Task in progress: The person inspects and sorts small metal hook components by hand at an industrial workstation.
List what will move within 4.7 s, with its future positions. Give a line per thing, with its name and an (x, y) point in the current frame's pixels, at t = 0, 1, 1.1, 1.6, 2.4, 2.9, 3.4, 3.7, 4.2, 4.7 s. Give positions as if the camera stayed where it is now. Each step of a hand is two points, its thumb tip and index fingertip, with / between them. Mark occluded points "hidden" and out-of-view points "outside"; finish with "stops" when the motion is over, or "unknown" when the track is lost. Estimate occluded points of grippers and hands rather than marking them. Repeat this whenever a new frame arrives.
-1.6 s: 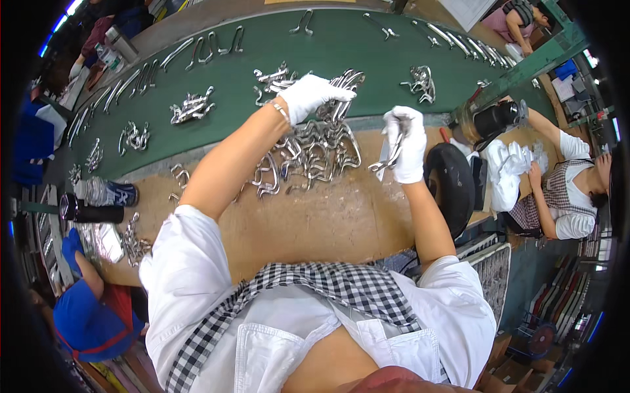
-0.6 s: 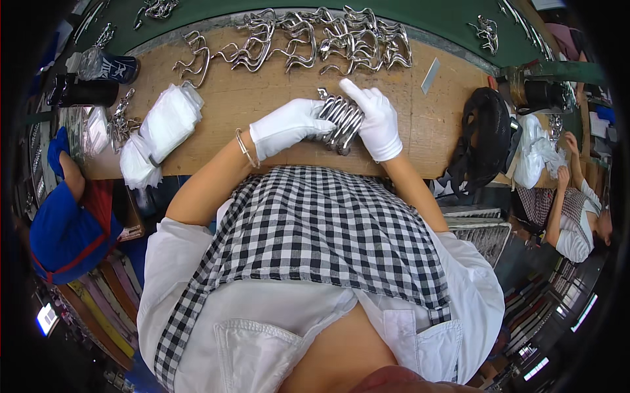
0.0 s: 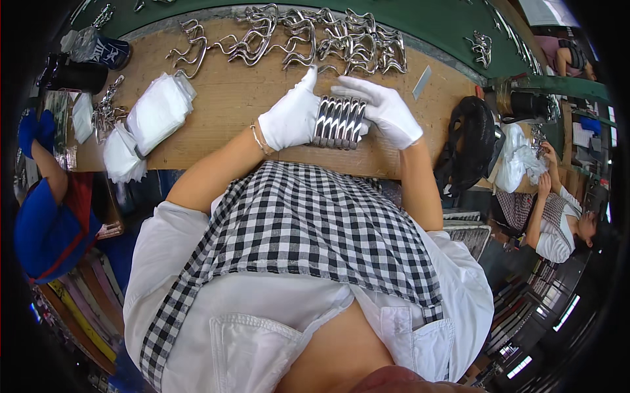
bunch of chrome hooks: (339, 123) (359, 88) (355, 89) (350, 94) (374, 88) (466, 36) (455, 33) (477, 40) stops
bunch of chrome hooks: outside outside outside outside outside outside outside outside (414, 8) outside
single chrome hook: hidden hidden hidden hidden hidden hidden hidden hidden outside (434, 62)
left hand: (317, 68)/(356, 109) (354, 125)/(363, 104) (350, 126)/(357, 103) (335, 123)/(343, 100) (331, 103)/(360, 93) (342, 14)/(356, 3) (405, 16)/(414, 0) (400, 17)/(406, 3) (401, 22)/(398, 10) outside
right hand: (366, 114)/(346, 80) (365, 83)/(349, 76) (359, 89)/(344, 81) (353, 92)/(340, 82) (366, 81)/(365, 68) (465, 31)/(464, 23) (463, 34)/(463, 34) (435, 8)/outside outside (435, 36)/(435, 25)

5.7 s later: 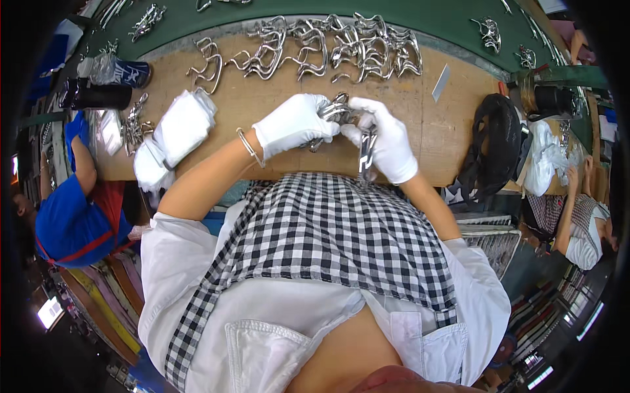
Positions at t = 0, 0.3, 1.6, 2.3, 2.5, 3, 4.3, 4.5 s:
bunch of chrome hooks: (333, 118) (345, 142) (347, 146) (355, 140) (348, 139) (339, 144) (368, 134) (366, 133)
left hand: (339, 129)/(331, 128) (346, 141)/(345, 139) (327, 89)/(366, 134) (322, 86)/(372, 116) (309, 85)/(369, 119) (339, 85)/(363, 125) (357, 88)/(391, 118) (348, 82)/(386, 116)
right hand: (349, 131)/(357, 105) (356, 129)/(353, 111) (369, 133)/(353, 104) (330, 83)/(332, 81) (346, 125)/(341, 91) (346, 149)/(339, 102) (513, 244)/(517, 258) (496, 169)/(509, 157)

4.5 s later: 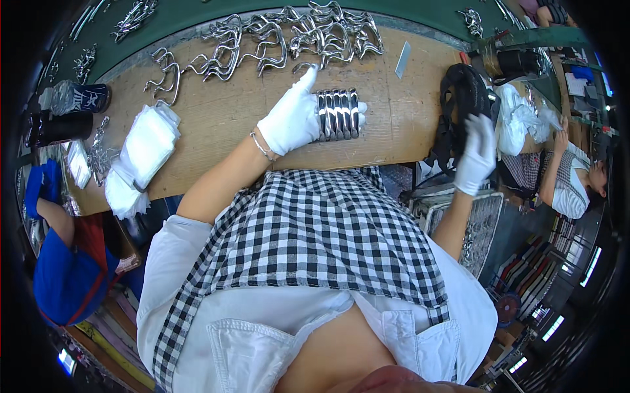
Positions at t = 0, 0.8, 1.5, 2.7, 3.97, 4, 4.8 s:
bunch of chrome hooks: (338, 114) (340, 127) (361, 74) (431, 5) (460, 11) stops
bunch of chrome hooks: hidden hidden outside outside outside outside (298, 120)
left hand: (312, 66)/(354, 96) (313, 72)/(361, 108) (370, 102)/(371, 80) outside outside outside/(374, 10) (291, 94)/(308, 108)
right hand: (471, 133)/(483, 121) (348, 61)/(346, 61) (382, 60)/(354, 52) (444, 6)/(443, 4) (396, 27)/(410, 7) (388, 33)/(404, 9) (319, 112)/(311, 87)

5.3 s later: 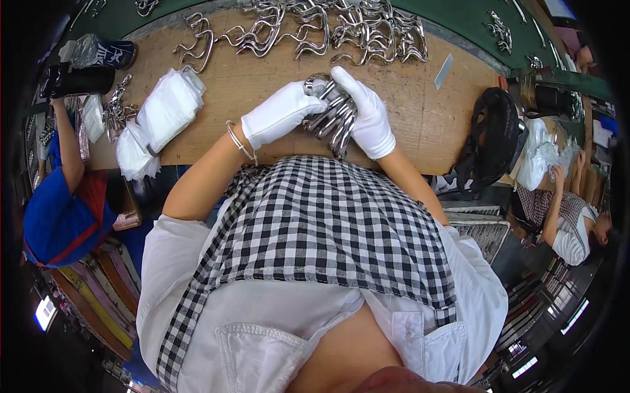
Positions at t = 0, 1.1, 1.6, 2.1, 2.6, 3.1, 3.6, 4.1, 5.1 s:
bunch of chrome hooks: (332, 113) (333, 114) (342, 108) (335, 111) (348, 109) (379, 75) (366, 83) (359, 95) (457, 53)
left hand: (327, 104)/(337, 102) (318, 89)/(341, 97) (324, 53)/(358, 93) (326, 80)/(353, 100) (310, 48)/(371, 85) (379, 107)/(387, 86) (359, 117)/(357, 87) (343, 118)/(346, 81) (415, 59)/(422, 37)
right hand: (335, 106)/(339, 68) (338, 100)/(337, 70) (352, 88)/(342, 57) (326, 117)/(337, 77) (392, 53)/(381, 59) (407, 68)/(359, 59) (372, 79)/(360, 69) (377, 88)/(360, 73) (457, 42)/(455, 32)

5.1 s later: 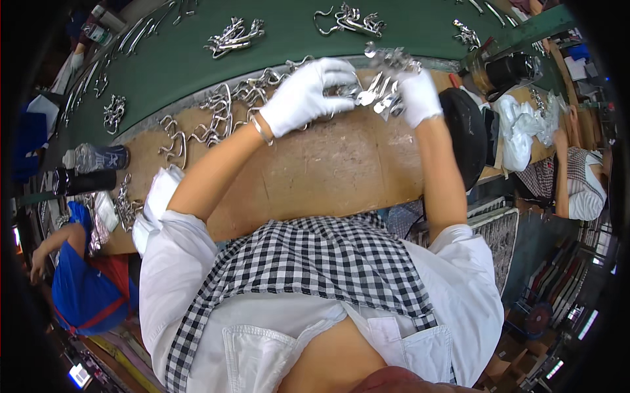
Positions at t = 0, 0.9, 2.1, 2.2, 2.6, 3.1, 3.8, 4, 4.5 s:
bunch of chrome hooks: (386, 81) (425, 23) (443, 26) stops
bunch of chrome hooks: (352, 21) (352, 21) (384, 33) (383, 28) (296, 158) (287, 187) (268, 189) (264, 177) (278, 179)
left hand: (349, 104)/(350, 79) (347, 27)/(343, 28) (377, 51)/(370, 46) (381, 43)/(379, 42) (309, 140)/(314, 148) (287, 190)/(296, 183) (272, 171)/(280, 170) (268, 169)/(279, 167) (288, 173)/(290, 177)
right hand: (387, 66)/(384, 56) (435, 19)/(440, 20) (396, 29)/(389, 34) (397, 19)/(389, 25) (344, 131)/(336, 82) (304, 168)/(298, 126) (286, 183)/(272, 167) (304, 181)/(288, 171) (295, 182)/(281, 165)

